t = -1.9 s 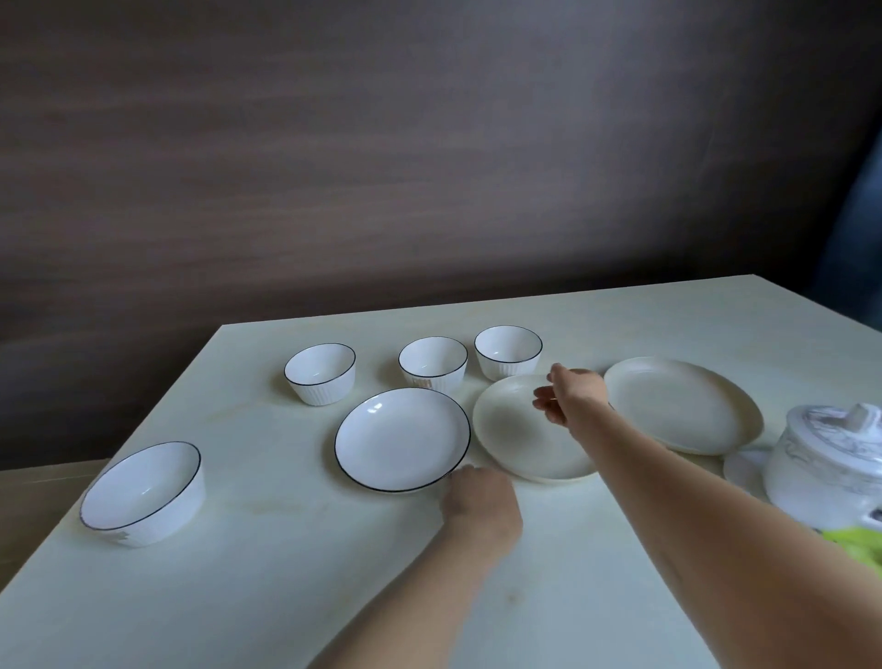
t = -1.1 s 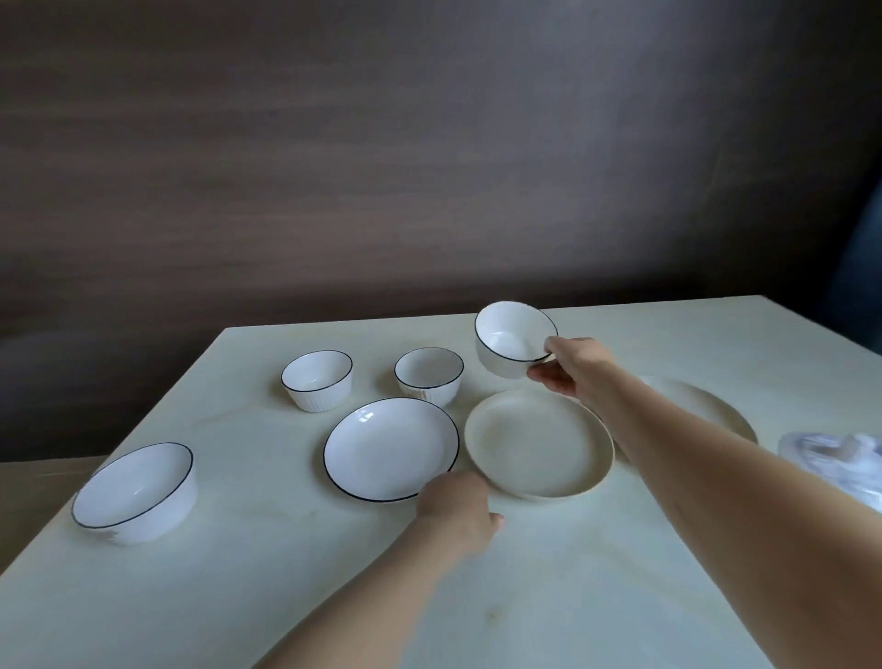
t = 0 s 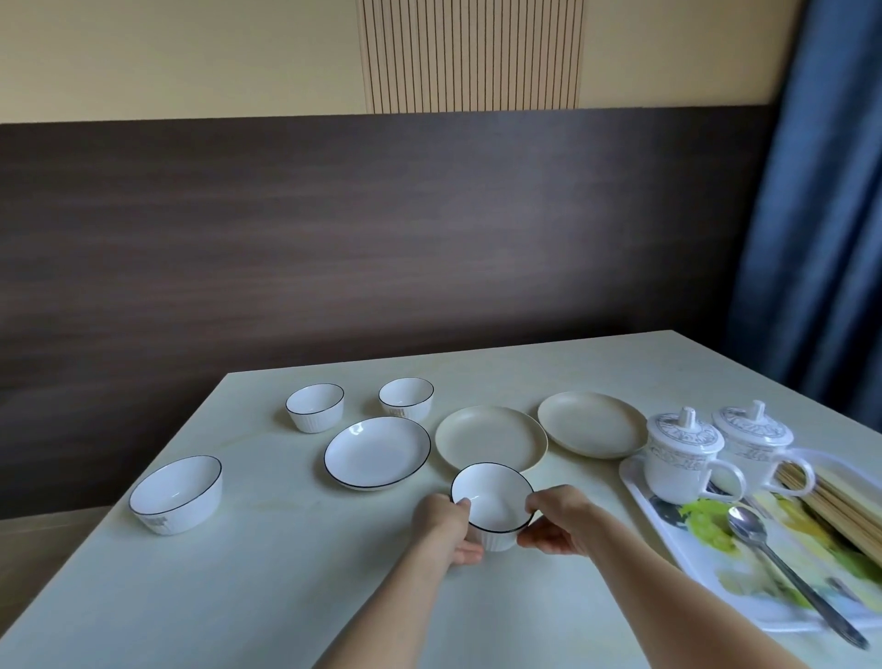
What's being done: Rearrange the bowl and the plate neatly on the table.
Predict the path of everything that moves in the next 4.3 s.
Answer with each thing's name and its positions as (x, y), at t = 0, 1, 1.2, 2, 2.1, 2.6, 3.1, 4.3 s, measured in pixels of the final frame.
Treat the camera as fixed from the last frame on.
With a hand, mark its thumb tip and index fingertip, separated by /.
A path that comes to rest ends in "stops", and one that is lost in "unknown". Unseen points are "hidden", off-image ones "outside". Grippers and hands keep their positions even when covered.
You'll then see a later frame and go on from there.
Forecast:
white ribbed bowl with black rim: (492, 506) (476, 479) (476, 479) (476, 479) (476, 479) (476, 479) (476, 479) (486, 470)
white ribbed bowl with black rim: (407, 399) (407, 399) (407, 399) (407, 394) (410, 384) (427, 381) (399, 433) (408, 480)
left hand: (464, 503)/(463, 510) (439, 466)/(439, 474) (401, 442)/(407, 443) (326, 461)/(330, 463) (329, 469)/(335, 468) (359, 459)/(363, 450) (374, 430)/(373, 464) (391, 504)/(397, 504)
right hand: (531, 515)/(528, 526) (514, 431)/(525, 459) (489, 403)/(492, 421) (430, 403)/(425, 404) (431, 395)/(427, 396) (446, 391)/(446, 394) (433, 440)/(429, 443) (507, 492)/(499, 498)

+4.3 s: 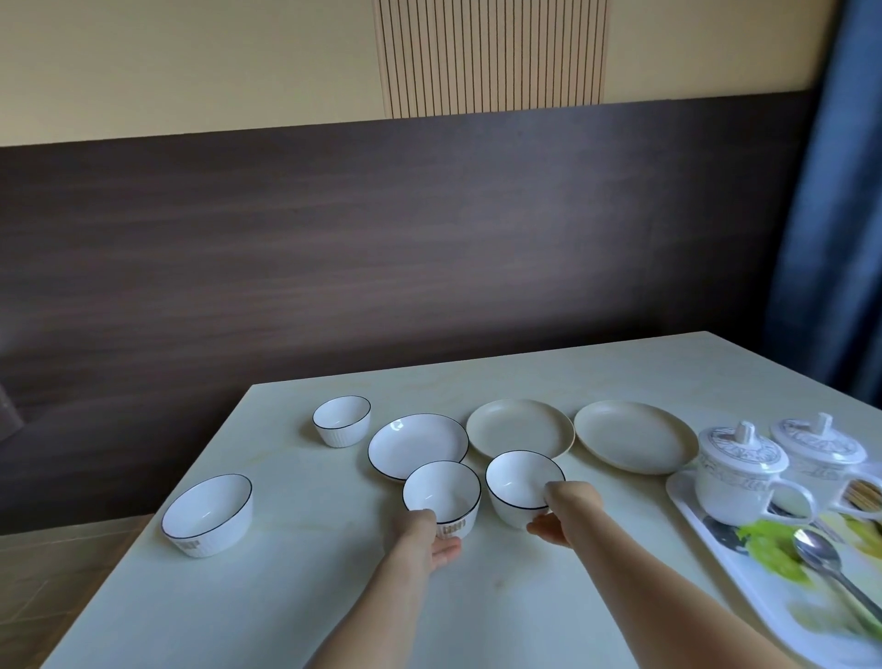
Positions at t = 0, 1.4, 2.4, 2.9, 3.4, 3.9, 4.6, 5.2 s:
white ribbed bowl with black rim: (342, 421) (342, 421) (320, 421) (334, 394) (445, 415) (532, 552) (552, 565) (550, 563)
left hand: (427, 527)/(432, 525) (310, 464)/(315, 462) (297, 441)/(302, 444) (310, 430)/(322, 421) (408, 442)/(423, 444) (488, 566)/(505, 574) (523, 572)/(528, 584) (415, 514)/(414, 530)
right hand: (549, 513)/(540, 519) (379, 437)/(374, 447) (347, 434)/(337, 438) (372, 402)/(365, 414) (473, 378)/(479, 402) (573, 523)/(577, 552) (596, 549)/(608, 587) (532, 470)/(527, 478)

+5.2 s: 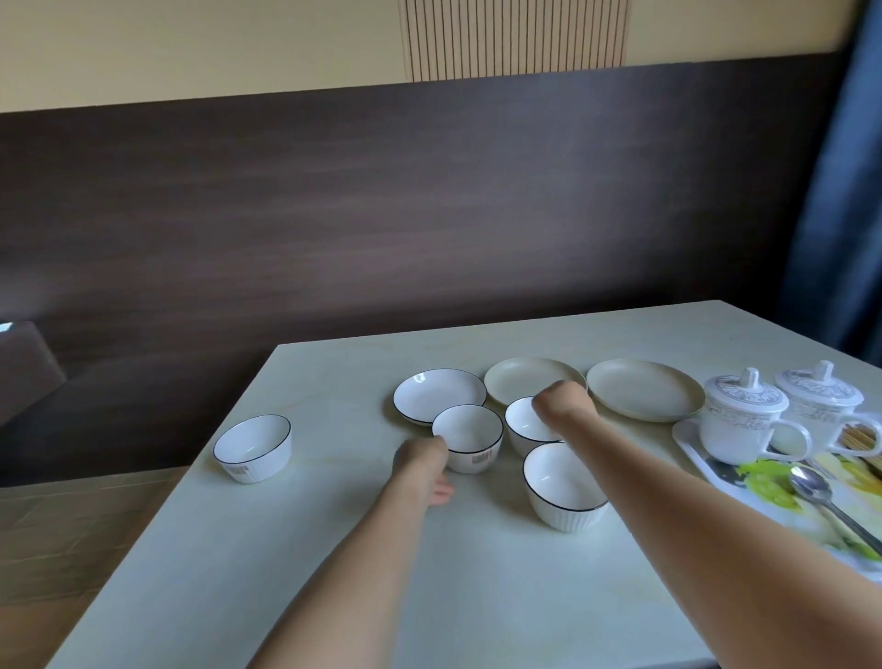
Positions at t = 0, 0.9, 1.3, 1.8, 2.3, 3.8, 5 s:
white ribbed bowl with black rim: (254, 447) (254, 447) (289, 458) (383, 446) (457, 489) (478, 492) (477, 493)
left hand: (441, 444)/(439, 460) (241, 452)/(255, 470) (274, 478)/(281, 483) (355, 462)/(358, 472) (422, 509)/(431, 497) (459, 502)/(459, 505) (650, 556)/(619, 530)
right hand: (548, 407)/(543, 413) (355, 469)/(349, 467) (341, 448)/(347, 463) (417, 442)/(412, 455) (542, 436)/(549, 454) (626, 472)/(622, 507) (747, 519)/(743, 506)

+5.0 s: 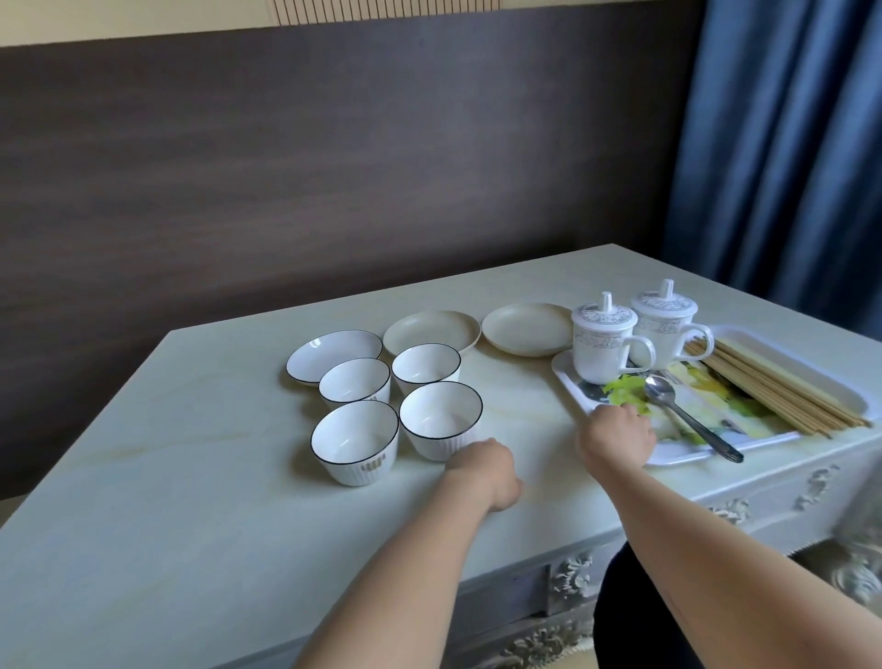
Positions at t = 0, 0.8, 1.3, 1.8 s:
floral tray with mugs, spoon and chopsticks: (703, 396) (624, 397) (603, 393) (598, 393)
left hand: (519, 472)/(498, 456) (486, 498)/(455, 488) (475, 495)/(432, 485) (476, 496)/(426, 484)
right hand: (605, 426)/(606, 417) (532, 433)/(530, 429) (498, 425)/(509, 434) (501, 433)/(513, 441)

